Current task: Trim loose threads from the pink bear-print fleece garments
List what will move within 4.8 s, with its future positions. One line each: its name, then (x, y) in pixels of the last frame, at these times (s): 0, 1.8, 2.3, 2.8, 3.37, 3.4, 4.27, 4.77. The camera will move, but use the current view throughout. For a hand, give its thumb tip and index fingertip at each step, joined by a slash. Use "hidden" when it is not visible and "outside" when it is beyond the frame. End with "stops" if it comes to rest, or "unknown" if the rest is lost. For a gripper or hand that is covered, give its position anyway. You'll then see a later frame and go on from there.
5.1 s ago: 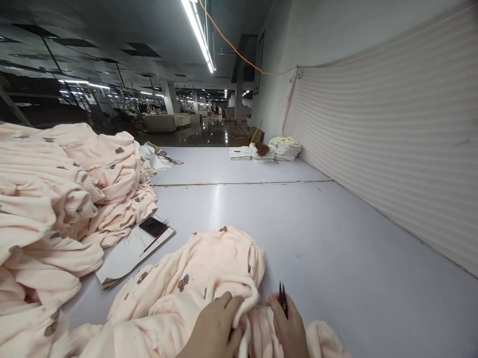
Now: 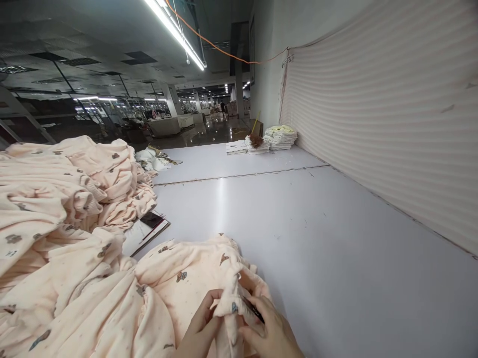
black thread snips: (253, 310) (228, 311) (237, 305) (226, 313) (220, 328) (218, 328) (258, 283) (247, 308)
pink bear-print fleece garment: (209, 303) (197, 312) (198, 302) (194, 307) (188, 318) (187, 319) (198, 299) (199, 303)
right hand: (248, 324)/(243, 300) (236, 316)/(229, 302) (238, 304)/(233, 294) (223, 314)/(217, 314) (219, 329)/(213, 322) (219, 330)/(213, 322) (247, 283)/(250, 283) (235, 303)/(234, 292)

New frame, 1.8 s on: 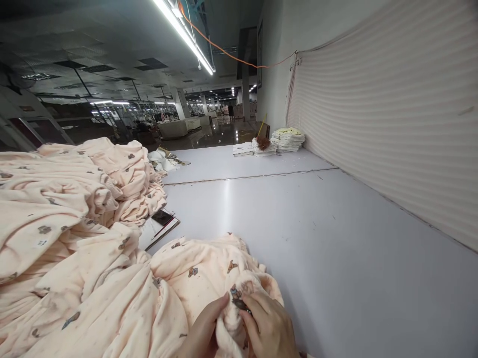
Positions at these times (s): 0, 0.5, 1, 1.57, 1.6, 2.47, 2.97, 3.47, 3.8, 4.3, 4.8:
black thread snips: (242, 304) (251, 299) (239, 307) (234, 320) (232, 320) (268, 281) (259, 303) (246, 303) (238, 302) (238, 312) (225, 303)
pink bear-print fleece garment: (213, 303) (214, 294) (209, 299) (204, 308) (204, 309) (212, 292) (213, 295) (205, 296) (203, 298) (202, 299) (196, 298)
right hand: (249, 309)/(243, 296) (252, 298)/(247, 289) (238, 307)/(230, 307) (234, 321)/(227, 314) (234, 322)/(227, 314) (258, 281)/(260, 280) (247, 298)/(246, 287) (239, 302)/(238, 292) (234, 300)/(230, 292) (235, 311)/(232, 306) (221, 303)/(215, 295)

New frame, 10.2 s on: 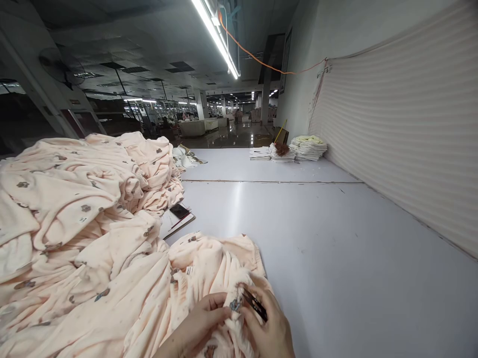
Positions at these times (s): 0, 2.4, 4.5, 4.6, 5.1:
black thread snips: (255, 305) (236, 320) (263, 273) (266, 275) (270, 265)
pink bear-print fleece garment: (215, 298) (209, 303) (208, 283) (210, 282) (203, 289)
right hand: (246, 305)/(244, 291) (236, 317)/(231, 314) (248, 281)/(249, 271) (250, 281)/(250, 272) (258, 267)/(258, 263)

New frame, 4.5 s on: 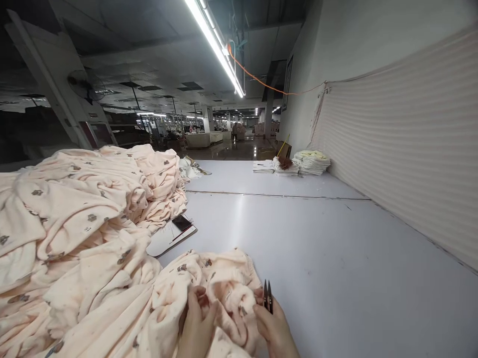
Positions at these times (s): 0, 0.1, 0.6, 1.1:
black thread snips: (267, 297) (271, 300) (275, 289) (244, 305)
pink bear-print fleece garment: (209, 306) (211, 306) (203, 314) (199, 314)
right hand: (251, 306)/(253, 295) (254, 307)/(254, 296) (262, 290)/(262, 286) (235, 313)/(234, 294)

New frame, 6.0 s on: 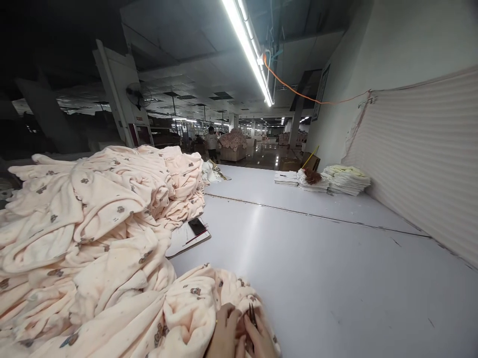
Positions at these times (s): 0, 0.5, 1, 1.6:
black thread snips: (252, 316) (261, 321) (255, 327) (263, 322)
pink bear-print fleece garment: (209, 316) (204, 326) (204, 330) (204, 343)
left hand: (243, 335)/(240, 316) (233, 314)/(238, 317) (225, 348)/(235, 328) outside/(237, 338)
right hand: (243, 316)/(239, 307) (251, 321)/(250, 310) (246, 328)/(244, 320) (248, 316)/(246, 311)

